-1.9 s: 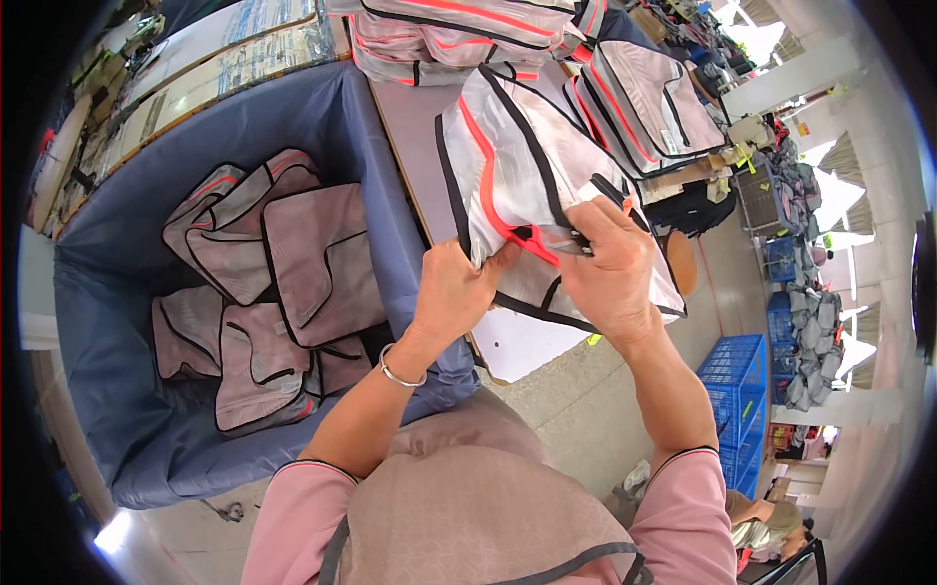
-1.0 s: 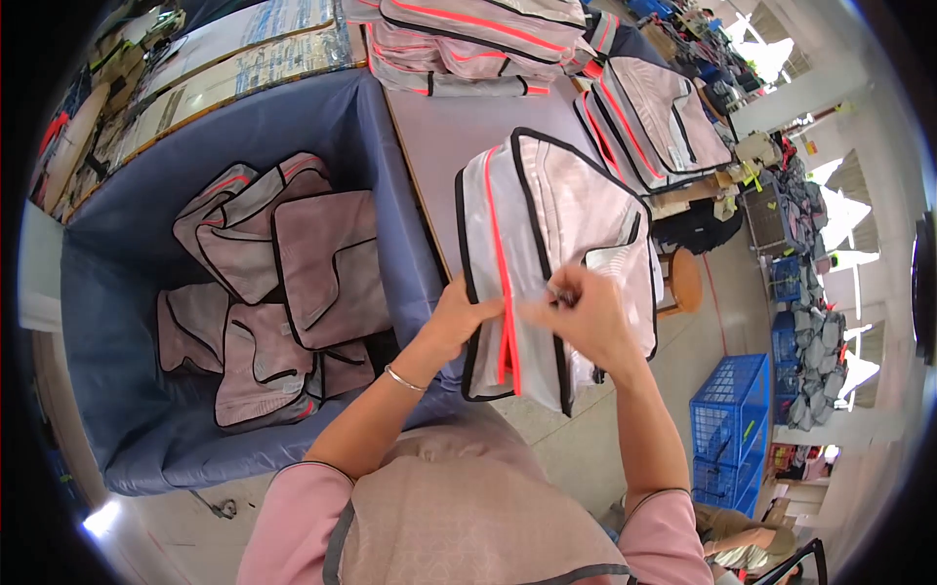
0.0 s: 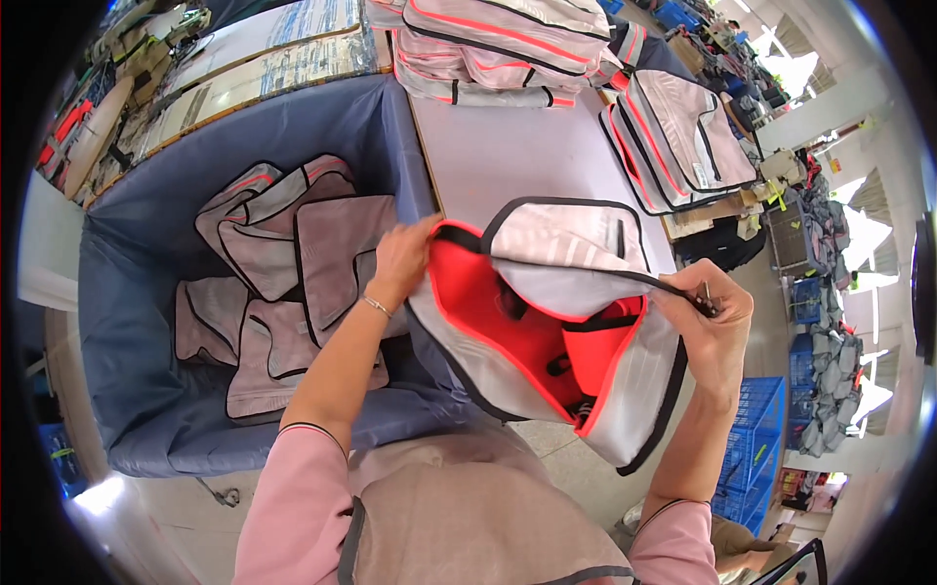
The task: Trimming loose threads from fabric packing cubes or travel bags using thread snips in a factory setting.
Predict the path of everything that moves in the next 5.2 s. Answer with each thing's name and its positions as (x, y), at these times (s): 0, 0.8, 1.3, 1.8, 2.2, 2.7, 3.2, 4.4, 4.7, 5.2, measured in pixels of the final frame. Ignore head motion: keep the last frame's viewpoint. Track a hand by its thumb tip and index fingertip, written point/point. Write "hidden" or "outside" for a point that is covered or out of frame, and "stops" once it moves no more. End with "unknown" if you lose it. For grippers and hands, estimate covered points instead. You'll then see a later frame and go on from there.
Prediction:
pink fabric packing cube with black trim: (553, 314) (530, 304) (526, 296) (518, 287) (521, 291) stops
black thread snips: (703, 303) (523, 322) (522, 318) (485, 319) (475, 330) (477, 330) (476, 329) (460, 318) (453, 316) (424, 303)
left hand: (436, 237)/(445, 217) (432, 281)/(436, 273) (423, 278)/(436, 279) (431, 316)/(431, 306) (438, 326)/(450, 315) (443, 328)/(457, 321) (443, 329)/(458, 319) (397, 310)/(384, 305) (390, 297)/(404, 300) (390, 294)/(412, 298)
right hand: (649, 300)/(653, 296) (503, 314)/(501, 323) (501, 312)/(501, 313) (478, 325)/(490, 311) (477, 341)/(495, 329) (483, 342)/(497, 332) (482, 343)/(496, 333) (446, 327)/(461, 301) (443, 320)/(454, 306) (426, 313)/(442, 306)

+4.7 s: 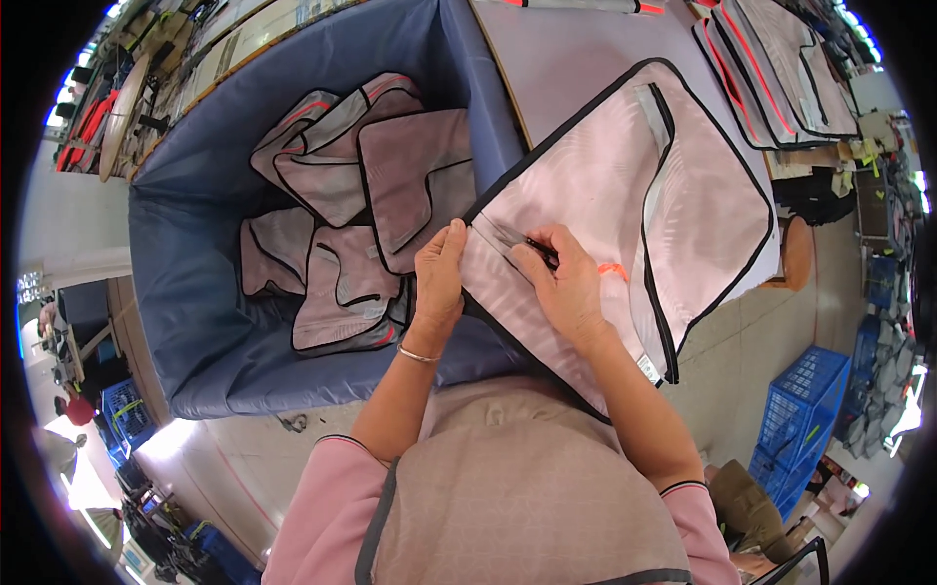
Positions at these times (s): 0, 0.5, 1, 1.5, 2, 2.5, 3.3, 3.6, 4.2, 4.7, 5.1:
pink fabric packing cube with black trim: (615, 227) (617, 228) (613, 227) (610, 222) (601, 223) (609, 221) (614, 208) (613, 208) (610, 213) (611, 216) (619, 217)
black thread snips: (533, 247) (498, 232) (498, 226) (537, 214) (555, 210) (572, 201) (591, 274) (591, 272) (584, 270) (592, 270) (599, 270)
left hand: (460, 222)/(476, 225) (459, 219)/(485, 224) (461, 220)/(487, 226) (457, 199)/(482, 211) (504, 274)/(490, 257) (531, 288)/(527, 265) (557, 280)/(552, 246) (555, 278)/(548, 244) (551, 278)/(547, 250) (540, 284)/(534, 256) (559, 297)/(549, 257)
right hand: (521, 251)/(535, 235) (500, 244)/(520, 236) (502, 239)/(520, 233) (524, 215)/(541, 215) (537, 212)/(557, 203) (564, 205)/(570, 201) (589, 285)/(611, 281) (593, 284)/(614, 283) (592, 278)/(607, 277) (619, 263)/(614, 273) (584, 279)/(605, 248)

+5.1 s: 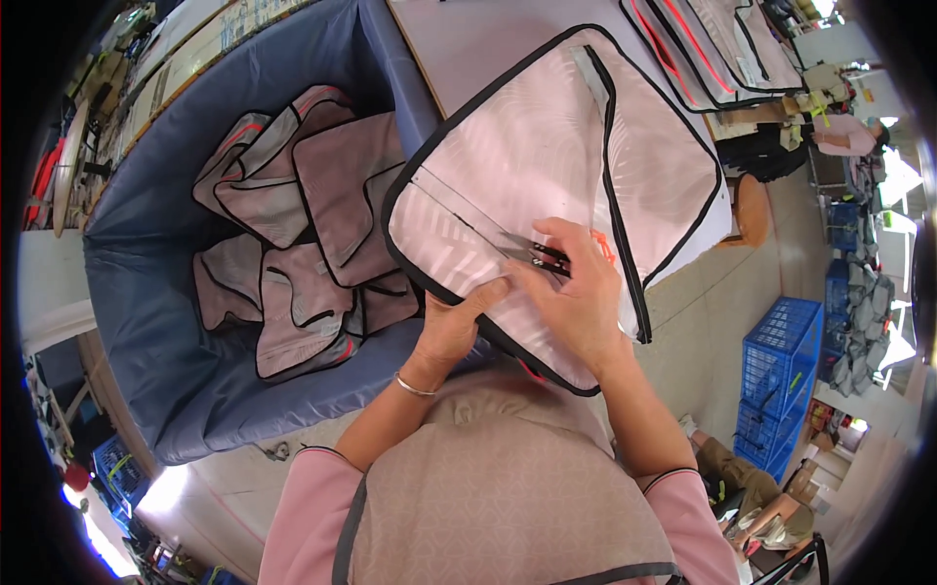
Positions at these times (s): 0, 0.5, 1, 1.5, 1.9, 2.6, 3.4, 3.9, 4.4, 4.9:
pink fabric packing cube with black trim: (553, 197) (551, 202) (546, 206) (555, 208) (555, 211) (550, 210) stops
black thread snips: (537, 254) (506, 236) (522, 233) (514, 217) (519, 207) (518, 253) (490, 281) (495, 278) (492, 281) (460, 256)
left hand: (502, 288)/(487, 248) (495, 287)/(485, 258) (415, 272)/(420, 281) (453, 261)/(451, 258) (446, 270)/(444, 265) (446, 275)/(451, 268) (460, 278)/(456, 268) (459, 277)/(457, 267) (447, 264)/(448, 257) (439, 250)/(435, 243)
right hand: (524, 266)/(541, 231) (505, 250)/(508, 226) (494, 243)/(502, 235) (496, 227)/(499, 234) (501, 213)/(504, 222) (508, 257)/(511, 255) (499, 292)/(511, 279) (501, 292)/(514, 278) (504, 289)/(512, 276) (467, 265)/(479, 254)

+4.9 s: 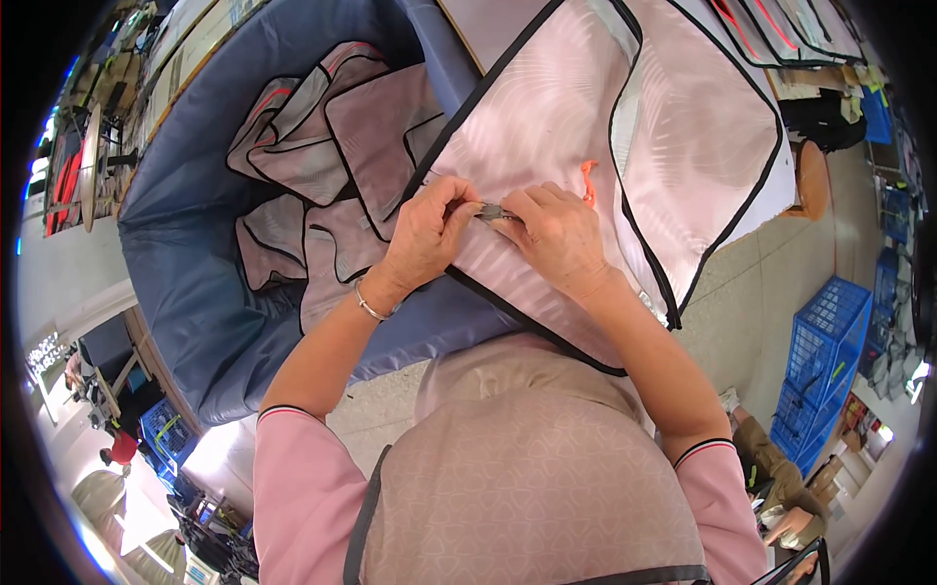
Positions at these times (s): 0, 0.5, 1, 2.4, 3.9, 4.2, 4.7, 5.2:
pink fabric packing cube with black trim: (591, 168) (591, 168) (585, 167) (589, 162) (611, 166) (623, 159) (630, 159) (634, 154)
black thread snips: (496, 214) (492, 215) hidden (584, 256) hidden (652, 297) (654, 290) (663, 290)
left hand: (474, 207)/(469, 200) (474, 205)/(472, 199) (440, 318)/(426, 328) (516, 280)/(516, 245) (553, 296)/(563, 285) (582, 296)/(596, 284) (594, 296)/(602, 288) (603, 300)/(605, 269)
right hand: (504, 223)/(517, 212) (505, 226)/(519, 218) (598, 183)/(594, 185) (574, 266)/(593, 249) (638, 232)/(639, 229) (644, 310)/(671, 297) (655, 303)/(674, 299) (663, 304)/(682, 300)

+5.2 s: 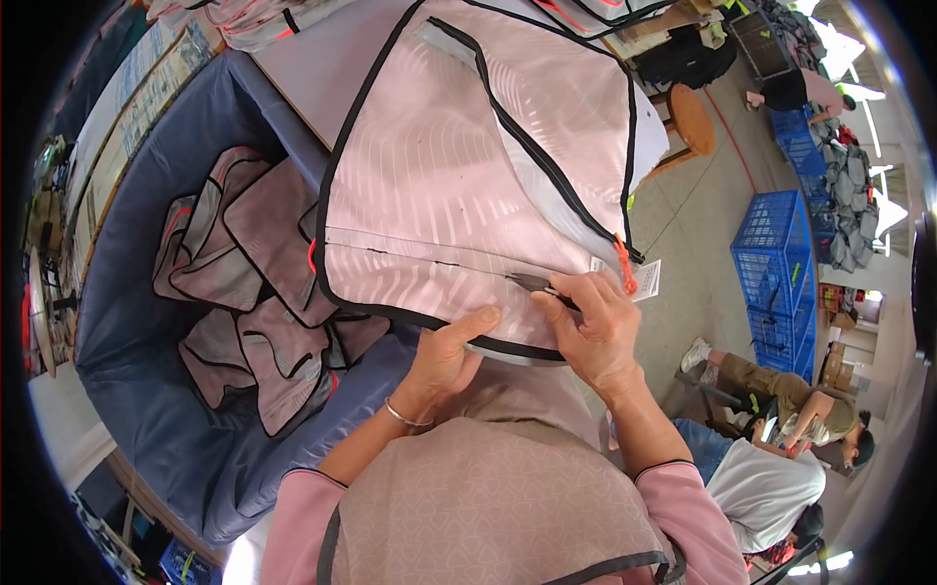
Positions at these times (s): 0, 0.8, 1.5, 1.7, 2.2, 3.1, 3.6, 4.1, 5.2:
pink fabric packing cube with black trim: (474, 175) (470, 175) (454, 158) (459, 165) (471, 177) stops
black thread snips: (539, 285) (529, 274) (517, 249) (527, 260) (556, 292) (566, 284) (550, 286) (561, 304) (561, 248)
left hand: (492, 315)/(486, 287) (479, 320)/(481, 292) (494, 282)/(482, 268) (498, 296)/(487, 271) (519, 296)/(511, 269) (517, 288)/(509, 264) (515, 289)/(500, 257) (506, 303)/(506, 287) (503, 307)/(504, 285)
right hand: (544, 297)/(561, 286) (530, 287)/(546, 277) (495, 251)/(515, 229) (530, 250)/(537, 231) (556, 306)/(574, 288) (570, 294)/(583, 283) (562, 294)/(576, 280) (557, 310)/(567, 292) (535, 259)/(562, 237)

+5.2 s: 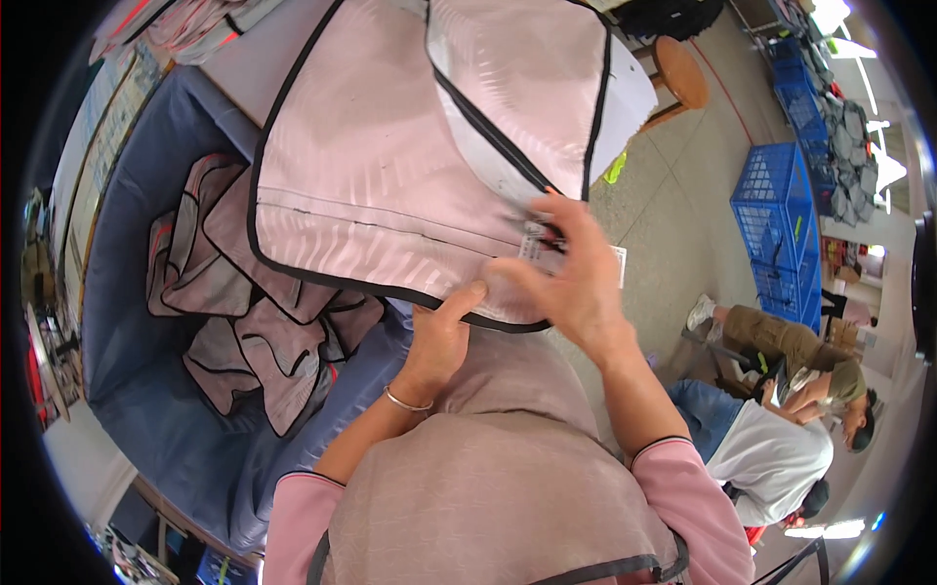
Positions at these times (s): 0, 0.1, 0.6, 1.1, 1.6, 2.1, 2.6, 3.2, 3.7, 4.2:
pink fabric packing cube with black trim: (432, 158) (429, 148) (433, 130) (432, 124) (389, 91) (406, 150) (444, 138) outside outside outside
black thread snips: (539, 230) (507, 211) (620, 234) (560, 175) (591, 122) (615, 139) (590, 202) (795, 192) outside outside
left hand: (484, 295)/(482, 272) (474, 285)/(466, 255) (446, 276)/(441, 246) (446, 282)/(439, 255) (397, 261)/(443, 246) (369, 334)/(390, 346) (287, 208)/(243, 192) (272, 45)/(261, 69) unknown
right hand: (509, 244)/(539, 217) (492, 228)/(512, 200) (602, 216)/(594, 228) (542, 170)/(542, 176) (546, 119)/(555, 140) (565, 131)/(564, 135) (567, 192)/(563, 192) (782, 152)/(775, 148) outside outside

